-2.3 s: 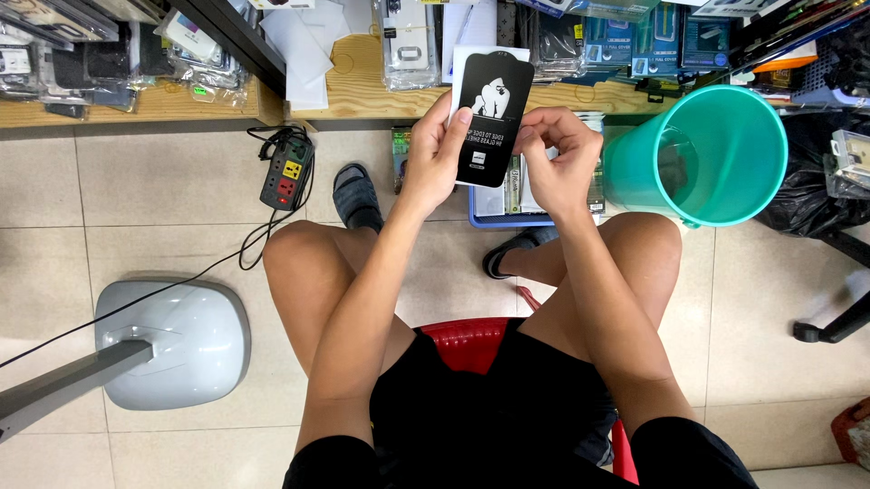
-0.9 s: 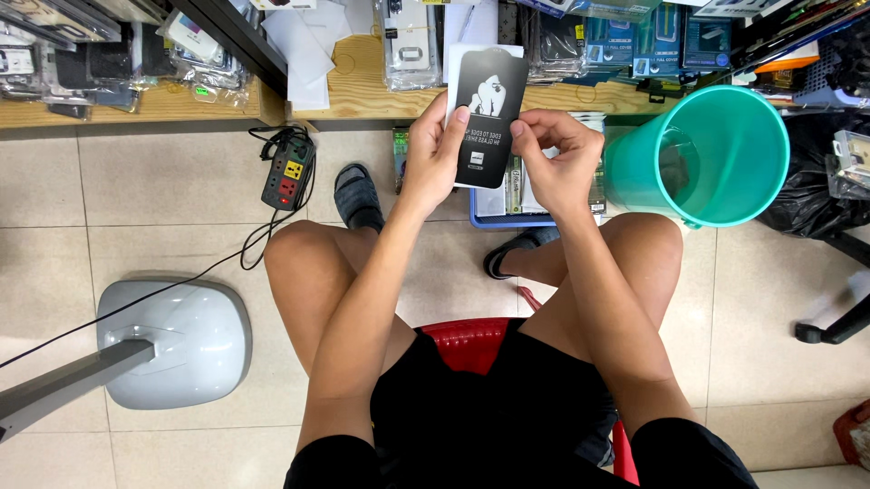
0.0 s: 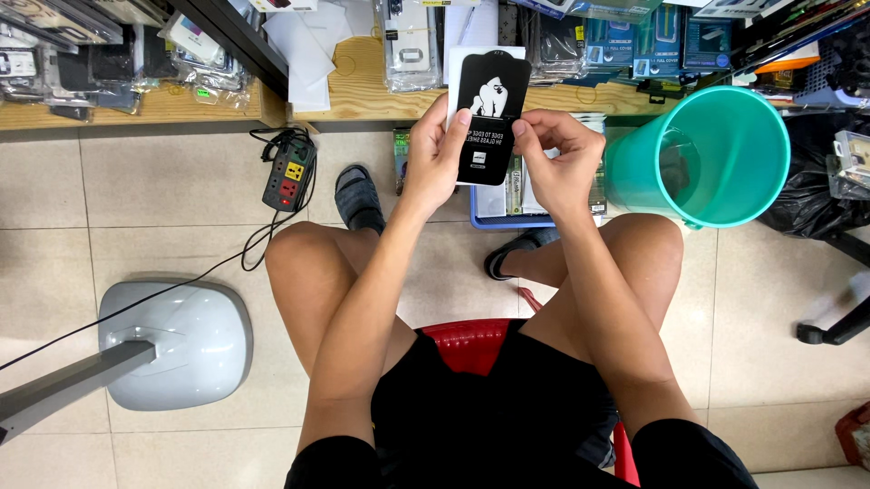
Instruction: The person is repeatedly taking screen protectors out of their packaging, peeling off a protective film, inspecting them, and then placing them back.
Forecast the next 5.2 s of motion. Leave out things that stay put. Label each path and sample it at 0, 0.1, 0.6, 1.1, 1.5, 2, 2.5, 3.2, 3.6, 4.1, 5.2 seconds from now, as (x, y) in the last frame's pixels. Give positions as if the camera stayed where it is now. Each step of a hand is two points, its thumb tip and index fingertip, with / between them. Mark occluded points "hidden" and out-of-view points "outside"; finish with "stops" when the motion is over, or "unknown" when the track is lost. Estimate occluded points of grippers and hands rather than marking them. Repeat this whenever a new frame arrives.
black glass screen protector: (489, 117) (490, 117) (492, 111) (558, 96) (517, 129) (489, 144) (529, 121) (533, 120) (536, 121) (542, 116) (554, 112)
white paper protector sleeve: (455, 84) (456, 84) (458, 108) (458, 118) (420, 106) (410, 106) (446, 94) (453, 98) (455, 95) stops
left hand: (466, 111)/(481, 91) (466, 110)/(481, 94) (476, 119)/(473, 107) (448, 102)/(453, 96) (407, 87)/(403, 76) (404, 90)/(373, 81) (400, 87)/(378, 70) (408, 90)/(398, 79) (407, 88)/(409, 74) (394, 80)/(417, 76) (389, 78)/(384, 70)
right hand: (518, 121)/(519, 120) (517, 121)/(519, 119) (470, 147)/(520, 87) (545, 124)/(544, 86) (529, 134)/(490, 108) (501, 144)/(468, 135) (536, 123)/(508, 111) (540, 124)/(512, 111) (541, 123)/(516, 108) (546, 120)/(520, 104) (566, 111)/(529, 95)

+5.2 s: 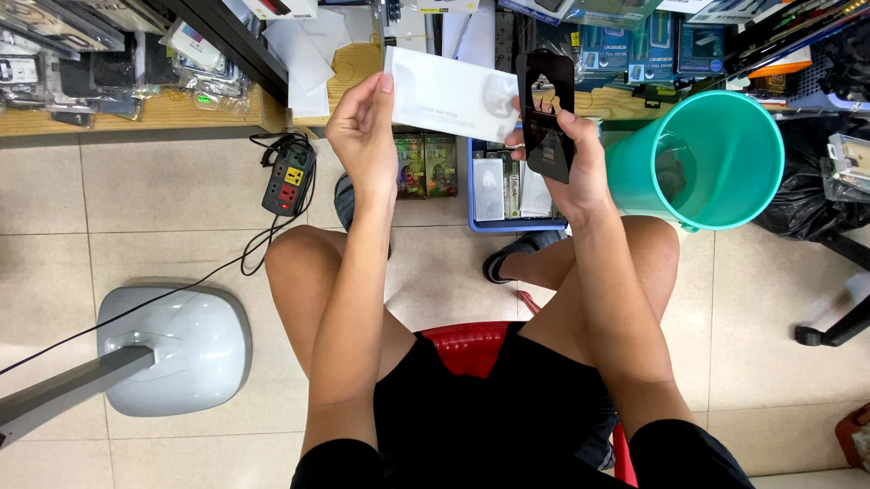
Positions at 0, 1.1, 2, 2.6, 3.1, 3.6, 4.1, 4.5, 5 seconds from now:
black glass screen protector: (549, 115) (497, 140) (598, 101) (612, 100) (588, 105) (584, 107) (565, 111) (566, 115) (558, 124)
white paper protector sleeve: (453, 95) (385, 106) (470, 153) (484, 190) (480, 198) (482, 194) (496, 194) (499, 201) (514, 187)
left hand: (387, 83)/(383, 75) (336, 83)/(335, 66) (486, 135)/(484, 135) (507, 157)/(493, 176) (508, 164)/(508, 159) (508, 164)/(509, 163) (515, 171)/(495, 188) (518, 172)/(493, 190) (516, 166)/(519, 180)
right hand: (561, 114)/(525, 99) (507, 137)/(472, 133) (649, 98)/(582, 79) (666, 104)/(593, 80) (640, 104)/(568, 84) (632, 102)/(562, 87) (612, 106)/(542, 90) (616, 118)/(556, 82) (637, 103)/(603, 48)

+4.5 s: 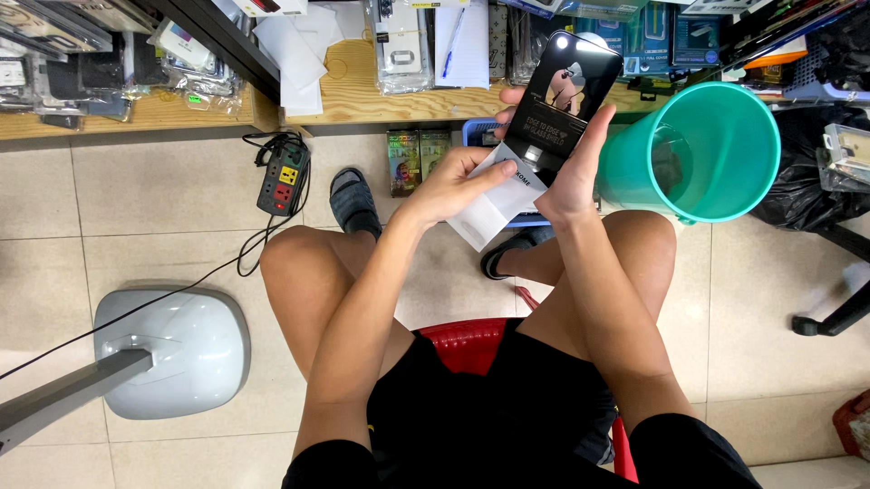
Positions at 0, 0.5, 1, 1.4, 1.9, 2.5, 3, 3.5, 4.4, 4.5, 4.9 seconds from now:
black glass screen protector: (560, 109) (552, 118) (510, 141) (485, 168) hidden hidden hidden hidden hidden hidden hidden
white paper protector sleeve: (493, 197) (508, 182) (487, 185) (469, 196) (460, 181) (482, 154) (472, 162) (462, 172) (454, 138) (449, 128) (454, 120)
left hand: (512, 167)/(488, 186) (510, 162)/(514, 175) (500, 146)/(508, 156) (491, 130)/(488, 150) (482, 126)/(481, 142) (493, 142)/(488, 141) (487, 141)/(484, 142) (482, 142)/(481, 132) (429, 105)/(418, 104) (419, 102)/(408, 105) (413, 96)/(405, 109)
right hand: (611, 111)/(549, 75) (631, 96)/(597, 40) (575, 104)/(523, 86) (530, 125)/(481, 119) (478, 148)/(487, 120) (513, 118)/(527, 96) (512, 115)/(509, 104) (496, 127)/(487, 125) (448, 159)/(467, 108) (439, 174)/(456, 114) (446, 165)/(462, 111)

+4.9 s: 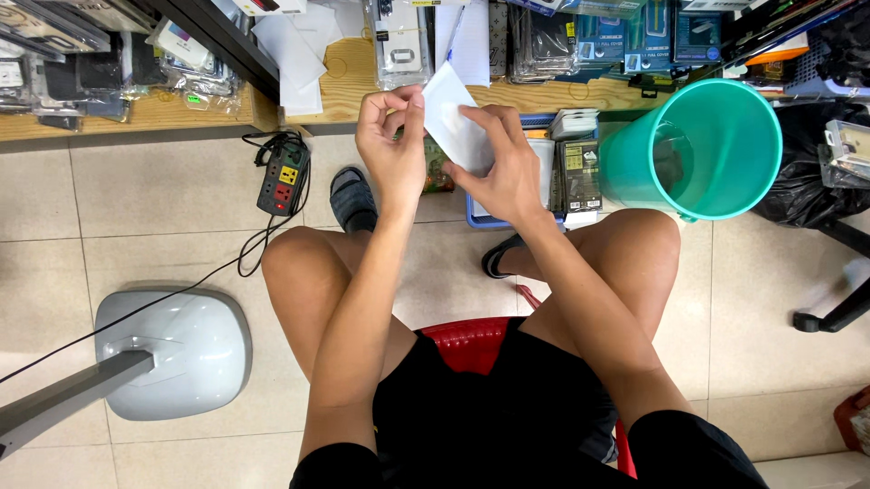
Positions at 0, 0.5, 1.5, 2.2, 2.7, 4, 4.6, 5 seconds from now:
white paper protector sleeve: (455, 122) (474, 119) (535, 162) (535, 162) (535, 162) (535, 162) hidden hidden
white paper protector sleeve: hidden hidden (475, 130) (487, 158) (493, 169) (481, 170) (420, 119) (462, 140)
left hand: (414, 98)/(406, 111) (435, 105)/(430, 104) (467, 101)/(466, 94) (484, 123)/(487, 114) (478, 131)/(477, 123) (476, 133)/(475, 126) (471, 120)/(403, 85) (472, 110)/(424, 79)
right hand: (447, 166)/(463, 112) (459, 150)/(482, 123) (523, 181)/(543, 172) (479, 198)/(491, 200) (504, 196)/(511, 198) (504, 186)/(508, 188) (492, 130)/(492, 130) (478, 161)/(484, 150)

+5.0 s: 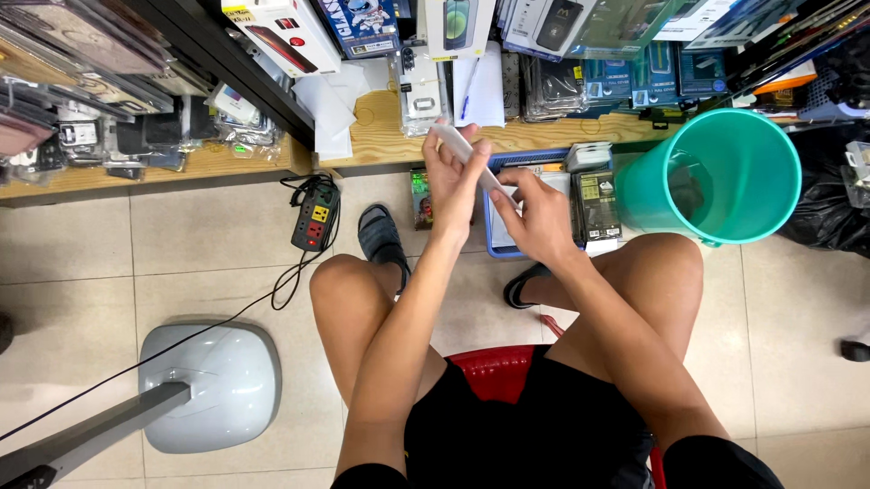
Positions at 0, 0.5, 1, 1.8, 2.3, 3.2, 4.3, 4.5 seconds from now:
white paper protector sleeve: (474, 163) (467, 167) (476, 160) (489, 164) (486, 164) (507, 158) (485, 173) (479, 174)
black glass screen protector: hidden hidden hidden hidden hidden (537, 143) (513, 162) (520, 157)
left hand: (486, 145)/(443, 122) (485, 153)/(455, 123) (487, 152)/(456, 122) (485, 195)/(482, 138) (483, 196)/(487, 139) (483, 200)/(484, 141) (496, 198)/(494, 143) (493, 197)/(491, 143)
right hand: (494, 191)/(499, 181) (496, 206)/(495, 201) (490, 206)/(504, 206) (510, 165)/(508, 162) (508, 169)/(508, 167) (553, 147)/(549, 151) (531, 157)/(531, 163) (550, 147)/(546, 154)

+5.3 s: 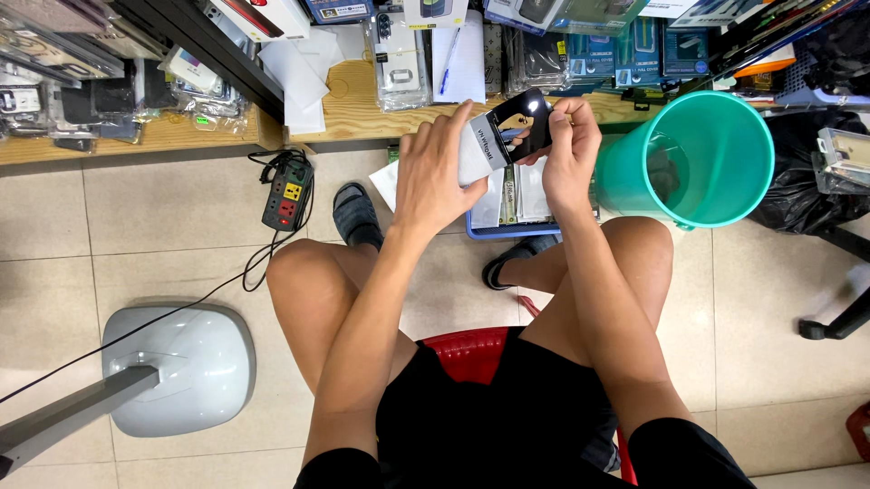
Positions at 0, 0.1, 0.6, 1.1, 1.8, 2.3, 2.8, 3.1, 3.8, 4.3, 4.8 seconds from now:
white paper protector sleeve: (449, 159) (449, 154) (447, 159) (428, 173) (426, 175) (470, 161) (477, 165) (444, 149) (430, 129) (441, 129) (440, 113)
black glass screen protector: (511, 132) (514, 128) (504, 133) (486, 144) (494, 140) (507, 127) (579, 98) (535, 129) (466, 168) (510, 131) (489, 140)
left hand: (478, 178)/(467, 101) (480, 176)/(460, 105) (478, 179)/(461, 122) (481, 182)/(466, 118) (479, 183)/(467, 103) (501, 180)/(484, 106) (520, 190)/(463, 93) (479, 143)/(414, 84) (409, 122)/(422, 111) (435, 125)/(446, 108) (447, 123)/(458, 108)
right hand: (558, 110)/(553, 114) (561, 110)/(557, 112) (547, 115)/(541, 120) (519, 131)/(515, 134) (534, 121)/(530, 123) (484, 169)/(506, 101) (591, 107)/(587, 77) (564, 132)/(526, 100) (481, 179)/(451, 160) (541, 124)/(496, 103) (527, 125)/(476, 119)

